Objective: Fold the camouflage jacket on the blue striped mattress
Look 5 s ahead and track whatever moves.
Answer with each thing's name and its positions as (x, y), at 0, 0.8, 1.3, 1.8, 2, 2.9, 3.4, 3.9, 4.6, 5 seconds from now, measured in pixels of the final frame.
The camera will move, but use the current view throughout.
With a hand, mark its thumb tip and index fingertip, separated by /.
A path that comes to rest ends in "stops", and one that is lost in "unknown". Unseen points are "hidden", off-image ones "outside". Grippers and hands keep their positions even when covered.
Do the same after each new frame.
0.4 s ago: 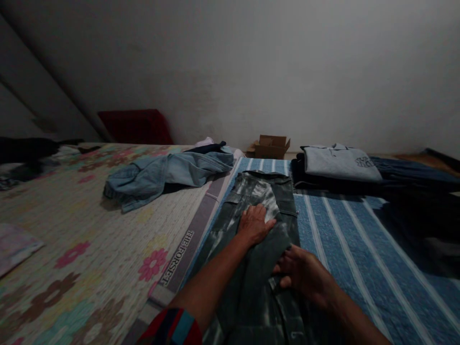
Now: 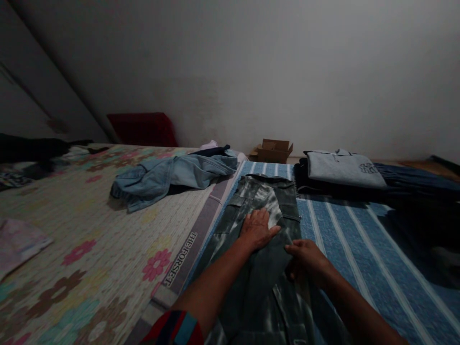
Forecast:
camouflage jacket: (257, 253) (252, 262) (252, 257) (255, 283) stops
left hand: (280, 227)/(270, 214) (281, 246)/(271, 225) (275, 252)/(268, 225) (276, 252)/(263, 223) (277, 253)/(262, 223) (277, 252)/(257, 222) (275, 263)/(258, 225) (269, 278)/(252, 235) (231, 313)/(226, 277) (222, 315)/(221, 283)
right hand: (282, 246)/(283, 254) (288, 244)/(293, 252) (267, 232)/(260, 228) (268, 234)/(262, 231) (268, 233)/(262, 232) (267, 233)/(263, 225) (267, 234)/(264, 225) (263, 243)/(266, 224) (258, 273)/(257, 247) (258, 293)/(257, 263)

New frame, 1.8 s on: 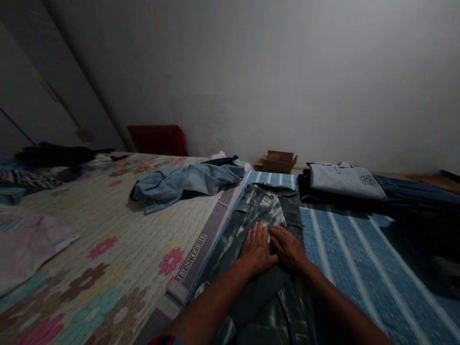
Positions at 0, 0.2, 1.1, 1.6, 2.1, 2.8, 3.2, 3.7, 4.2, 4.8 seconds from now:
camouflage jacket: (260, 259) (260, 259) (260, 259) (260, 259) (260, 259) (260, 259) (260, 259) (260, 259) (260, 259) (259, 281)
left hand: (279, 255)/(267, 228) (281, 256)/(266, 228) (281, 256)/(262, 227) (279, 265)/(263, 230) (273, 278)/(257, 238) (238, 307)/(233, 276) (229, 309)/(228, 281) (211, 313)/(213, 283) (196, 297)/(195, 297) (204, 302)/(186, 318)
right hand: (272, 238)/(266, 235) (272, 237)/(267, 236) (272, 238)/(268, 230) (271, 239)/(268, 230) (267, 247)/(270, 229) (262, 273)/(262, 249) (263, 292)/(261, 265) outside (322, 319)/(318, 296) outside

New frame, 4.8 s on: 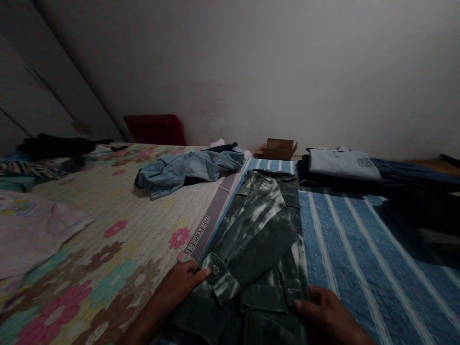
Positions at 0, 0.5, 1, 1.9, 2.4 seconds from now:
camouflage jacket: (257, 247) (261, 249) (277, 257) (285, 273) (282, 270)
left hand: (210, 269)/(195, 282) (214, 270)/(208, 265) unknown
right hand: (294, 304)/(286, 300) (302, 299)/(293, 286) (341, 315)/(332, 298) outside/(265, 342) outside/(258, 330)

